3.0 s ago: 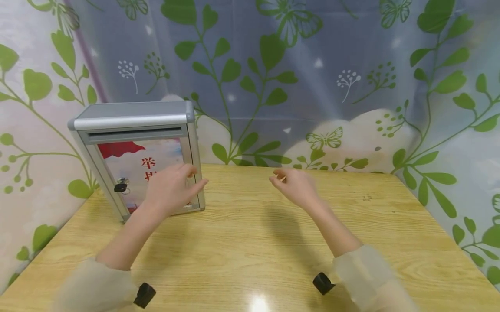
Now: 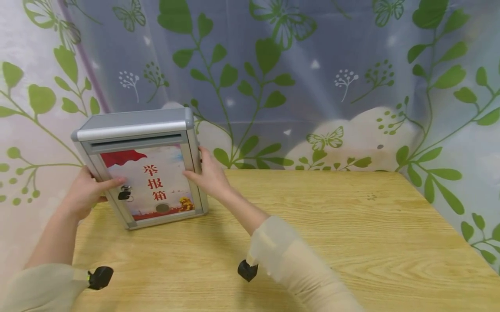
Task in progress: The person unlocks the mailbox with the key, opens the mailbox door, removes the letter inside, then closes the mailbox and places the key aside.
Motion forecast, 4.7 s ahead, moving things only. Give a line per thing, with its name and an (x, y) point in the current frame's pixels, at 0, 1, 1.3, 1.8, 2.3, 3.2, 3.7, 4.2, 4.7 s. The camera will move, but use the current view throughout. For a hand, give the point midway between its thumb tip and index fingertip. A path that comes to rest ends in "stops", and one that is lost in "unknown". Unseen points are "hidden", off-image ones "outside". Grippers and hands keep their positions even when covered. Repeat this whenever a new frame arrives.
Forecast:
silver mailbox with red lettering: (146, 170) (152, 165) (163, 156) (186, 146) (215, 141) (260, 146) (274, 148) (286, 153) (290, 159)
black-headed keys: (124, 194) (131, 189) (142, 180) (163, 169) (190, 163) (233, 166) (246, 167) (258, 172) (264, 176)
left hand: (129, 171) (135, 166) (144, 157) (162, 146) (186, 141) (228, 145) (242, 146) (253, 150) (258, 154)
right hand: (196, 158) (202, 154) (211, 148) (232, 140) (255, 136) (294, 148) (307, 150) (318, 155) (322, 160)

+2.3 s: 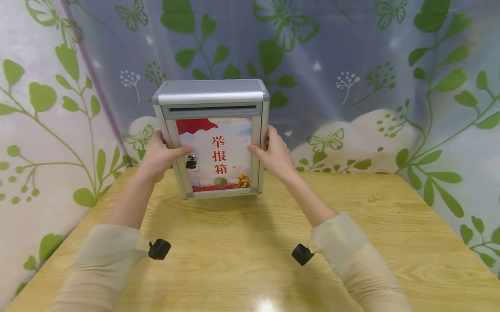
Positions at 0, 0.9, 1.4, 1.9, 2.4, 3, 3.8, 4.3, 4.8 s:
silver mailbox with red lettering: (216, 141) (262, 147) (275, 149) (287, 154) (291, 160) (295, 162) (296, 163) (296, 163) hidden
black-headed keys: (191, 163) (235, 167) (248, 168) (260, 173) (265, 177) (269, 181) stops
left hand: (187, 141) (229, 145) (243, 147) (254, 150) (259, 155) (262, 158) (256, 152) (254, 127) unknown
right hand: (256, 137) (296, 149) (309, 151) (319, 157) (323, 161) (326, 164) stops

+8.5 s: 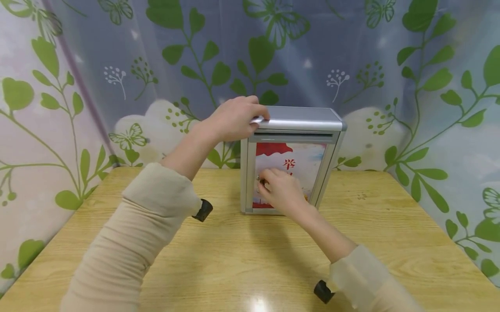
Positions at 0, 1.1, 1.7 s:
black-headed keys: (263, 183) (279, 207) (294, 216)
right hand: (260, 182) (279, 208) (294, 213)

